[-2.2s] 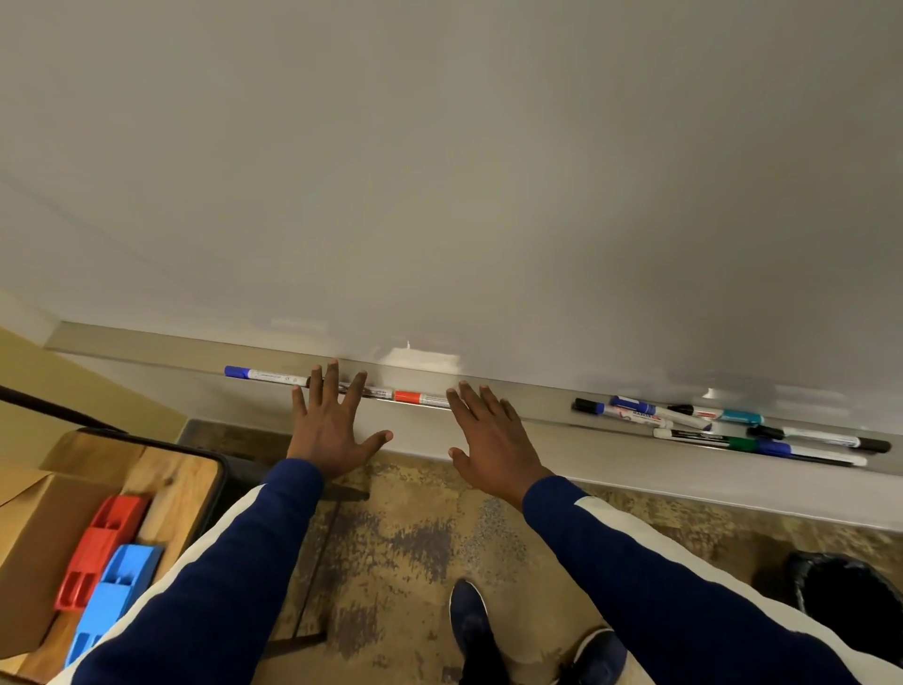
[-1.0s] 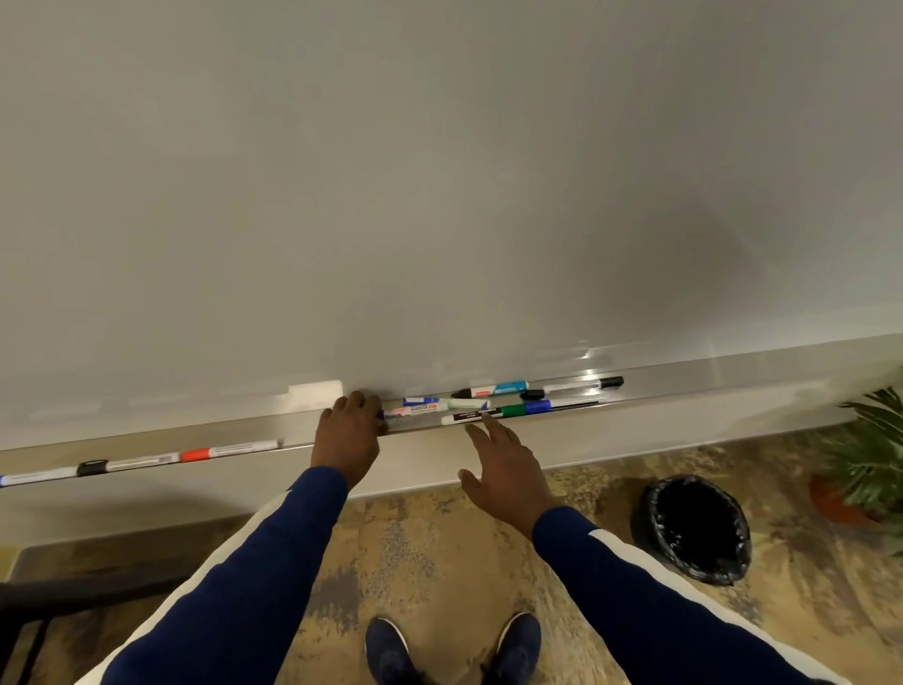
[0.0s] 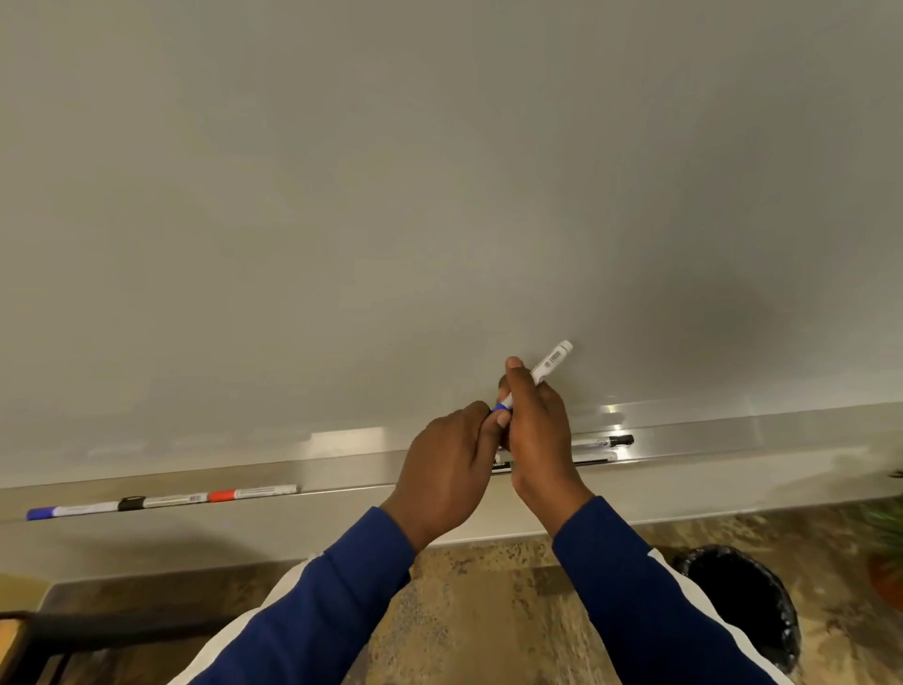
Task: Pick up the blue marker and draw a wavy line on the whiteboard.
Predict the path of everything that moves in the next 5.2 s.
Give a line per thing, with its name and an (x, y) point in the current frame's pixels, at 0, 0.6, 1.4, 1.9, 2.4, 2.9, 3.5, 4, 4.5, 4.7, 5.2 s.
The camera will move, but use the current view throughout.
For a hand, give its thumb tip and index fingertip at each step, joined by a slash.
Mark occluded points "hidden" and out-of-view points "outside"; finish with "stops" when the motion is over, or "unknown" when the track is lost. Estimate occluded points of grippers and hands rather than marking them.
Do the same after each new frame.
blue marker with red-printed white barrel: (533, 377) (566, 375) (518, 396) (488, 356) (506, 216) outside hidden hidden outside outside hidden
black marker cap: (428, 455) (419, 454) (387, 469) (360, 472) (360, 472) hidden hidden hidden hidden hidden hidden
left hand: (505, 406)/(494, 447) (418, 458)/(423, 469) (389, 474)/(380, 466) (374, 411)/(373, 394) (384, 225)/(377, 189) outside unknown
right hand: (510, 363)/(497, 395) (550, 351)/(532, 378) (495, 380)/(478, 399) (452, 342)/(449, 347) (472, 182)/(459, 174) outside unknown

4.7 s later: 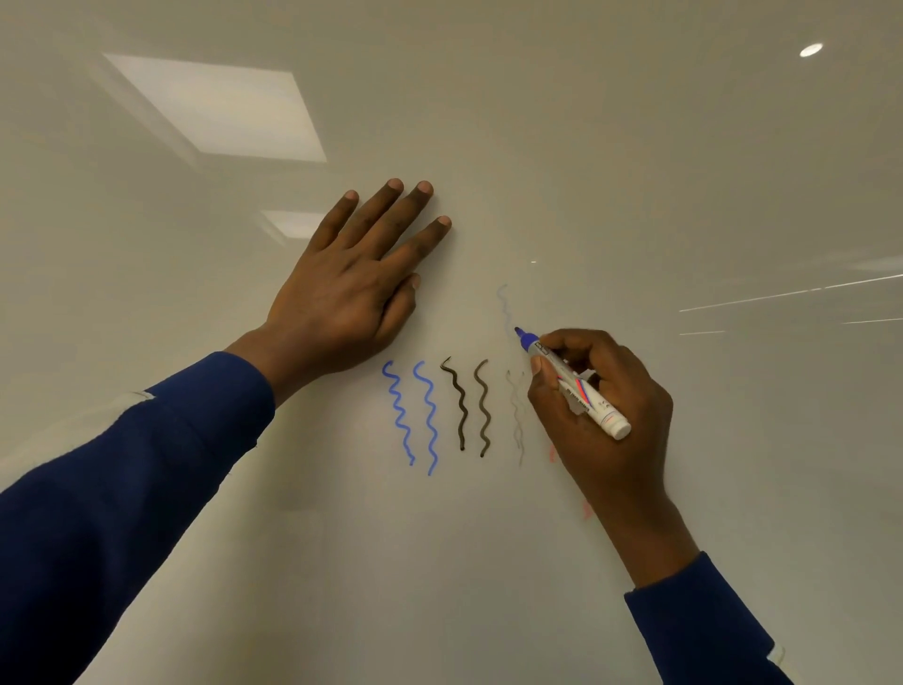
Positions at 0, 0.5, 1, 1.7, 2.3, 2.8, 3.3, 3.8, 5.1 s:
blue marker with red-printed white barrel: (573, 384) (544, 356) (554, 388) (580, 392) (582, 380) (584, 375) (597, 411) (675, 531) outside
left hand: (408, 270)/(438, 212) (410, 271)/(437, 210) (409, 270)/(437, 211) (409, 270)/(437, 211) (409, 273)/(437, 211) (409, 270)/(437, 211) (410, 272)/(438, 210) (407, 277)/(435, 216) outside
right hand: (542, 360)/(552, 346) (517, 334)/(529, 315) (523, 369)/(537, 347) (551, 374)/(566, 353) (552, 358)/(569, 338) (557, 355)/(575, 334) (566, 391)/(586, 368) (631, 495)/(642, 476) outside

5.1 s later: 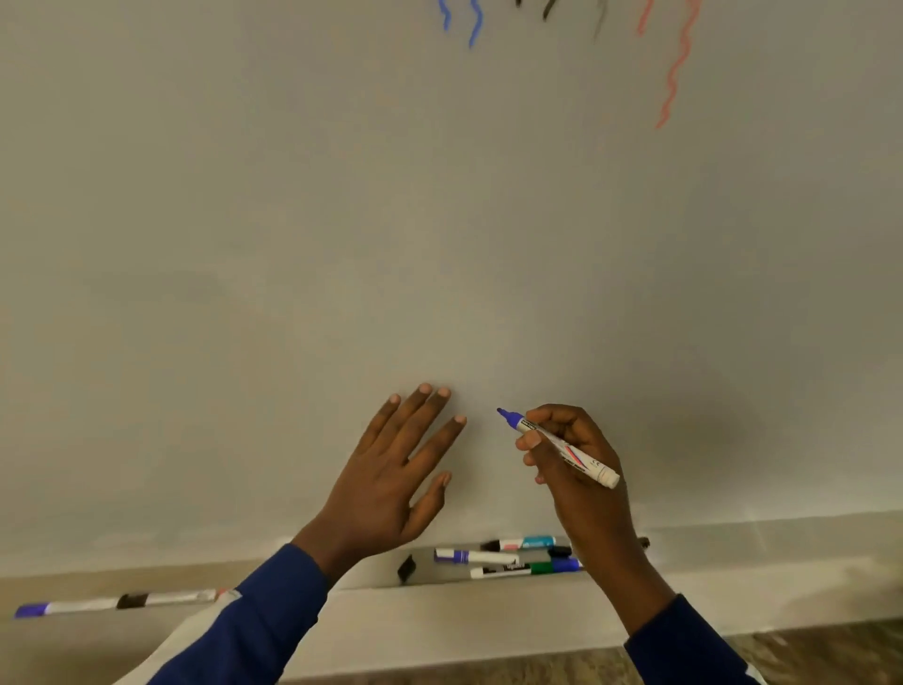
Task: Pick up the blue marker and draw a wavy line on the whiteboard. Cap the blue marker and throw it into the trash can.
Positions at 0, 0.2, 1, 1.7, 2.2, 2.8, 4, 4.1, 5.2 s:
blue marker with red-printed white barrel: (559, 448) (554, 491) (521, 570) (516, 594) (504, 602) (473, 629) (519, 614) (538, 621) outside
black marker cap: (406, 568) (407, 566) (408, 563) (432, 574) (439, 580) (435, 604) (476, 622) (495, 628) outside
left hand: (444, 468)/(457, 413) (429, 535)/(438, 486) (408, 558)/(402, 565) (436, 581)/(441, 565) (444, 597)/(454, 572) (477, 633)/(459, 582) (508, 628)/(501, 617) (530, 642)/(518, 620) outside/(763, 666)
right hand: (530, 434)/(532, 420) (533, 483)/(521, 477) (508, 555)/(495, 552) (498, 579)/(486, 573) (482, 585)/(472, 579) (442, 621)/(439, 594) (492, 608)/(497, 596) (516, 611)/(519, 602) outside

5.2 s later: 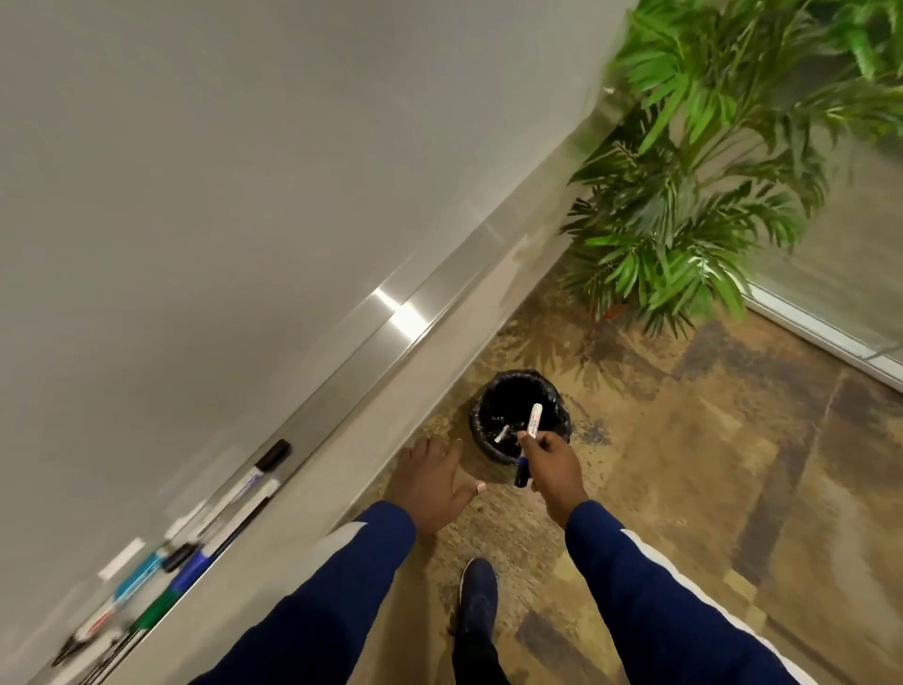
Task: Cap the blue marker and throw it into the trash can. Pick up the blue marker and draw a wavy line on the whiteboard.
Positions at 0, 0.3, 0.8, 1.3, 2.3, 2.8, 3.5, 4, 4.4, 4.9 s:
blue marker with red-printed white barrel: (531, 436) (535, 451) (527, 438) (504, 421) (504, 421) hidden hidden hidden hidden hidden
blue marker with plain white barrel: (88, 660) (88, 660) (88, 660) (88, 660) (88, 660) (88, 660) (70, 667) outside outside hidden
left hand: (480, 479)/(456, 439) (489, 457)/(470, 426) (490, 436)/(473, 414) (481, 457)/(461, 434) outside/(274, 603) outside outside outside unknown
right hand: (524, 434)/(524, 457) (530, 432)/(535, 453) (522, 411)/(520, 429) (523, 431)/(520, 451) (315, 583)/(325, 581) outside outside outside unknown

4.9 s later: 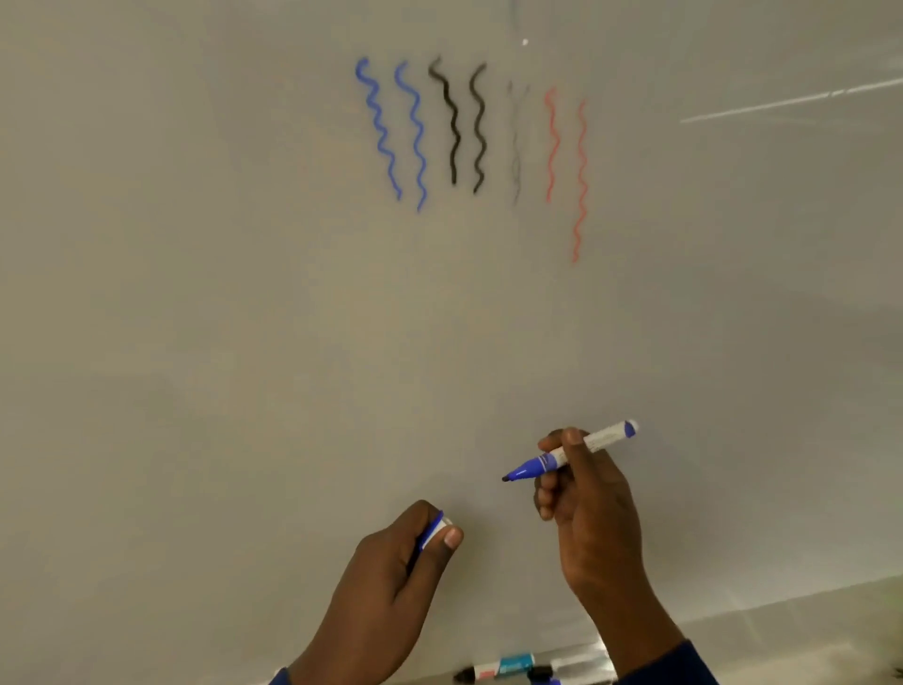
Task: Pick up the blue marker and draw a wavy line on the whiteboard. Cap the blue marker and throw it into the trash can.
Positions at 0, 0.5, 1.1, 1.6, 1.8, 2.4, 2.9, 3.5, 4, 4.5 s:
blue marker with plain white barrel: (571, 452) (656, 307) (698, 163) (675, 177) (666, 178) (663, 259) (687, 255) (709, 374) (604, 503) (532, 538)
blue marker cap with white clip: (433, 531) (506, 305) (543, 97) (516, 6) (516, 8) (515, 7) (516, 4) (532, 268) (474, 487) (447, 535)
left hand: (453, 526)/(434, 558) (529, 302)/(513, 312) (548, 92)/(524, 83) (518, 5)/outside (516, 8)/outside (524, 6)/outside (525, 5)/outside (556, 274)/(544, 257) (495, 495)/(508, 476) (480, 538)/(482, 526)
right hand: (574, 431)/(540, 448) (679, 283)/(617, 274) (672, 136)/(684, 114) (648, 154)/(666, 133) (642, 158)/(656, 138) (638, 244)/(650, 224) (661, 237)/(670, 221) (717, 375)/(640, 360) (578, 482)/(555, 486) (504, 519)/(488, 524)

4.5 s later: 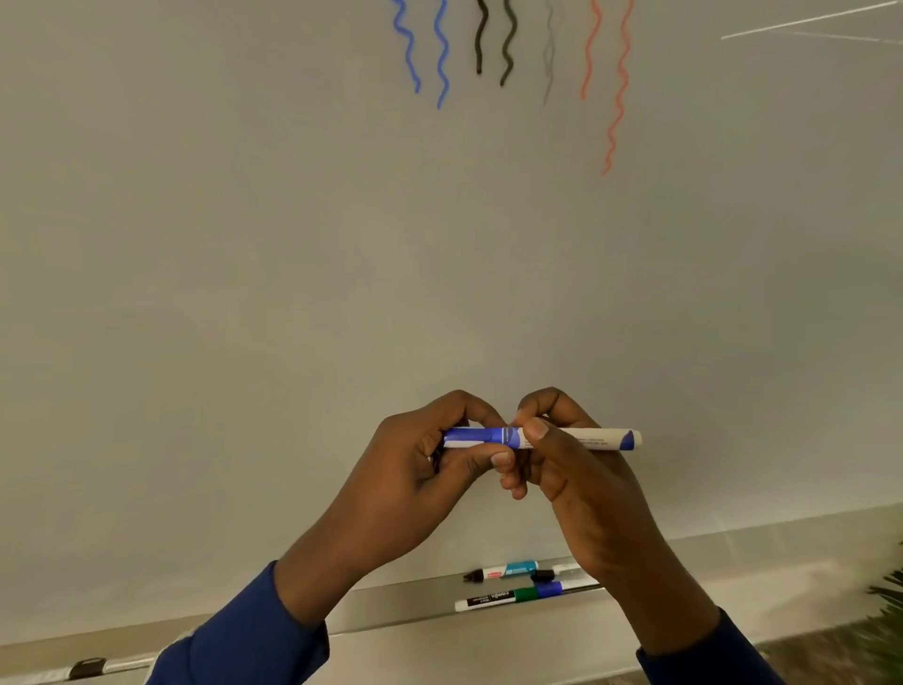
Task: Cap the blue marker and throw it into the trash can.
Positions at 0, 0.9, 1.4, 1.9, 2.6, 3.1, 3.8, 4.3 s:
blue marker with plain white barrel: (555, 439) (505, 446) (459, 466) (460, 506) (539, 534) (671, 654) outside outside
blue marker cap with white clip: (468, 438) (433, 465) (393, 462) (435, 448) (529, 488) (670, 628) outside outside
left hand: (501, 440)/(502, 431) (475, 460)/(462, 463) (436, 469)/(425, 455) (420, 406)/(496, 473) (540, 457)/(554, 556) (670, 592)/(688, 626) outside outside
right hand: (526, 424)/(508, 430) (559, 395)/(524, 435) (501, 438)/(476, 471) (461, 507)/(438, 532) (535, 536)/(509, 537) (671, 649)/(664, 617) outside outside

